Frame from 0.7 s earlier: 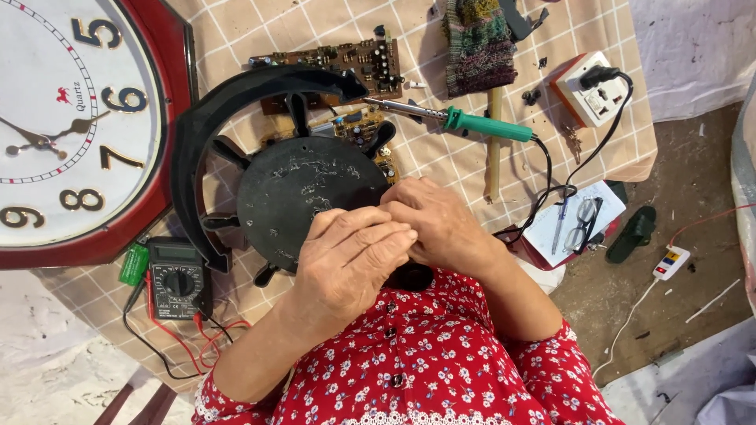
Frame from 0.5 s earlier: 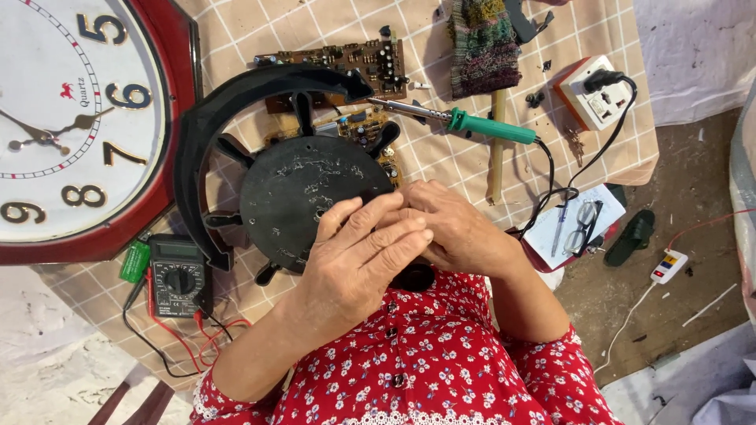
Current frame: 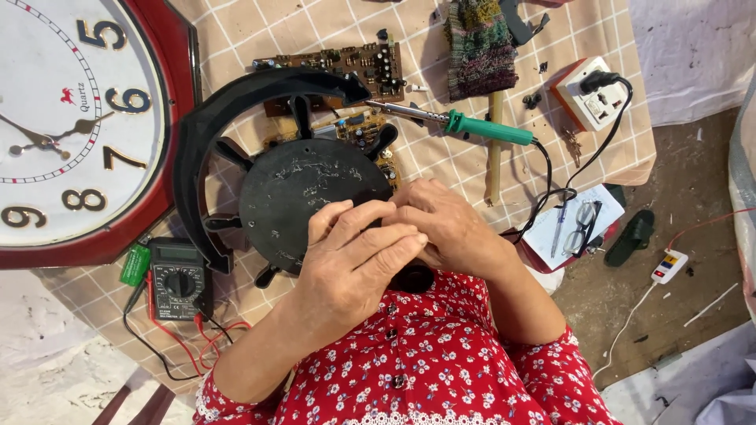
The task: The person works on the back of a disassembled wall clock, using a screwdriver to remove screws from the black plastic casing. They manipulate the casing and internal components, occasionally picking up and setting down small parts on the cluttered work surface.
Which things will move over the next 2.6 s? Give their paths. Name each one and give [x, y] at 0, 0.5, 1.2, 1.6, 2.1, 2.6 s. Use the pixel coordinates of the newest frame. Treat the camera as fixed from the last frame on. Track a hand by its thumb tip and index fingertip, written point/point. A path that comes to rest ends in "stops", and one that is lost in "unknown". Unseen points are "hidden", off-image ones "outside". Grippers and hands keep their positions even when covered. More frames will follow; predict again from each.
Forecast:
small clear-handled screwdriver: hidden [413, 233] [447, 243] [463, 247] [403, 249] [399, 247]
left hand: [408, 256]/[427, 237] [416, 261]/[426, 238] [410, 264]/[428, 257] [253, 206]/[233, 180] [252, 203]/[235, 184] [253, 202]/[238, 185]
right hand: [387, 240]/[383, 225] [397, 248]/[389, 217] [384, 245]/[382, 231] [456, 250]/[446, 250] [400, 254]/[392, 237] [401, 249]/[391, 233]

